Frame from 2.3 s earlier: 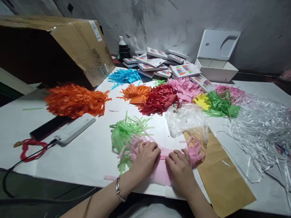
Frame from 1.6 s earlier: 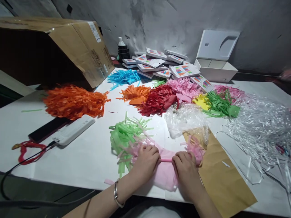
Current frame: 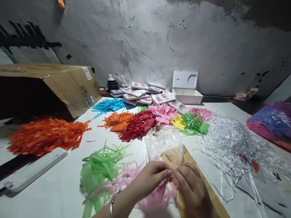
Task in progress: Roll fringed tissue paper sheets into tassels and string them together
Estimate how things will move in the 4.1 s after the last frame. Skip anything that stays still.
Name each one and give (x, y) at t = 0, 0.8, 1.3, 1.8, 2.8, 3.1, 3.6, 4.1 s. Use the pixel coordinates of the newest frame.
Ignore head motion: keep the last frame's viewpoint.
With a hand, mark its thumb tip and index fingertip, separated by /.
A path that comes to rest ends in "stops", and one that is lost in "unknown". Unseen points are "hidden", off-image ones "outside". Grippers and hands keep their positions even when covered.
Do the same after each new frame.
pink fringed tissue sheet: (166, 187) (166, 195) (163, 197) (160, 199) (165, 190) (167, 191) (153, 204) (148, 216)
left hand: (175, 173)/(172, 180) (178, 178)/(173, 183) (172, 172)/(172, 175) (167, 171)/(170, 172) (170, 143)/(170, 143) (171, 165)/(167, 165) (148, 186)/(146, 186) (138, 207)/(136, 206)
right hand: (180, 178)/(171, 171) (179, 176)/(173, 176) (172, 176)/(165, 174) (169, 178)/(164, 177) (179, 175)/(174, 183) (175, 171)/(170, 171) (151, 189)/(148, 199) (139, 207)/outside

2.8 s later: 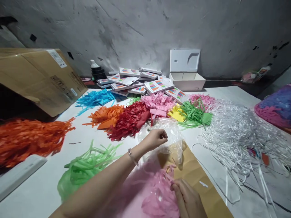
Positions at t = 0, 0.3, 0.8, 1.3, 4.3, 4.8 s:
pink fringed tissue sheet: (161, 193) (163, 198) (149, 213) outside (50, 169) (50, 169)
pink fringed tissue sheet: (130, 197) (130, 197) (130, 197) (130, 197) (123, 204) outside
left hand: (167, 141)/(167, 141) (165, 182)/(161, 177) (132, 214)/(131, 212) outside outside/(120, 212) outside
right hand: (177, 186)/(171, 193) (171, 186)/(164, 185) outside outside unknown

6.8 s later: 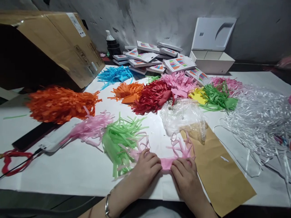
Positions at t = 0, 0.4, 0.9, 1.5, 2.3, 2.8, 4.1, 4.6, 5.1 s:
pink fringed tissue sheet: (166, 163) (165, 162) (162, 165) (164, 165) (166, 169) (166, 168) (181, 175) (182, 177) (184, 180)
left hand: (159, 166)/(161, 170) (156, 158)/(154, 162) (160, 164)/(160, 168) (156, 162)/(158, 166) (160, 166)/(160, 170) (160, 165)/(162, 168) (190, 161)/(188, 169) (186, 115)/(185, 114) (197, 127)/(195, 129)
right hand: (173, 170)/(169, 171) (173, 156)/(172, 161) (167, 167)/(164, 169) (171, 163)/(169, 165) (175, 172)/(171, 173) (173, 170)/(168, 172) (195, 168)/(186, 166) unknown

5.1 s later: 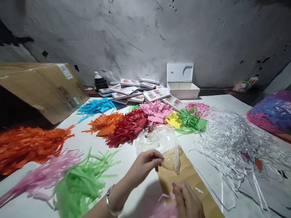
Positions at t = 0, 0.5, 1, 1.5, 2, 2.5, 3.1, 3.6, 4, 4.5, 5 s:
pink fringed tissue sheet: outside outside outside outside outside outside (42, 176) stops
stack of yellow fringed tissue: (173, 120) (173, 120) (173, 120) (173, 120) (173, 120) (173, 120) (173, 120) (173, 118) (171, 112) (92, 169) (88, 202)
left hand: (163, 159)/(163, 161) (145, 211)/(147, 209) outside outside outside (104, 212)/(108, 215) (170, 128)/(171, 128) (176, 120)/(176, 116) (170, 105)/(169, 108) (83, 151)/(89, 140) (102, 192)/(110, 168)

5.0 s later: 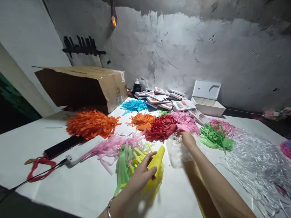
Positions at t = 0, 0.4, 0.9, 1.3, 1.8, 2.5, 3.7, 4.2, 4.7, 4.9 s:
stack of yellow fringed tissue: (150, 170) (156, 170) (160, 181) (161, 184) (159, 184) (160, 186) (168, 144) (195, 117) (195, 126) (195, 126)
yellow fringed tissue sheet: hidden hidden hidden hidden hidden hidden (210, 195) (214, 191) (218, 187) (218, 193)
left hand: (158, 166)/(157, 153) (164, 178)/(160, 160) (170, 185)/(169, 182) (168, 180)/(167, 185) (168, 182)/(170, 185) (169, 182)/(168, 189) (169, 124)/(166, 123) (206, 105)/(203, 103) (211, 183)/(216, 186) (220, 212)/(216, 196)
right hand: (176, 135)/(178, 132) (168, 181)/(162, 179) (171, 182)/(169, 185) (177, 188)/(174, 182) (174, 187)/(169, 184) (172, 189)/(174, 195) (232, 197)/(227, 191) unknown

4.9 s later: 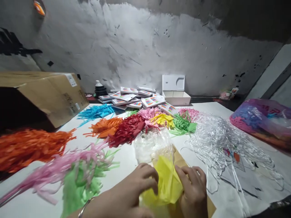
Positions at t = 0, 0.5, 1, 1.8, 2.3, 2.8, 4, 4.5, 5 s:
yellow fringed tissue sheet: (165, 182) (133, 196) (127, 203) (128, 198) (136, 198) (130, 197) (131, 195) (133, 191) (129, 191)
left hand: (160, 201)/(160, 186) (133, 159)/(136, 175) (129, 182)/(141, 195) (99, 186)/(104, 171) (125, 217)/(134, 209) outside/(132, 214) (121, 197)/(124, 202) (121, 190)/(120, 198) (122, 190)/(121, 197)
right hand: (184, 180)/(173, 168) (161, 201)/(145, 190) (156, 191)/(144, 183) (145, 209)/(135, 199) (173, 198)/(166, 185) (140, 217)/(132, 216) (142, 192)/(142, 201) (144, 182)/(149, 188) (143, 190)/(137, 186)

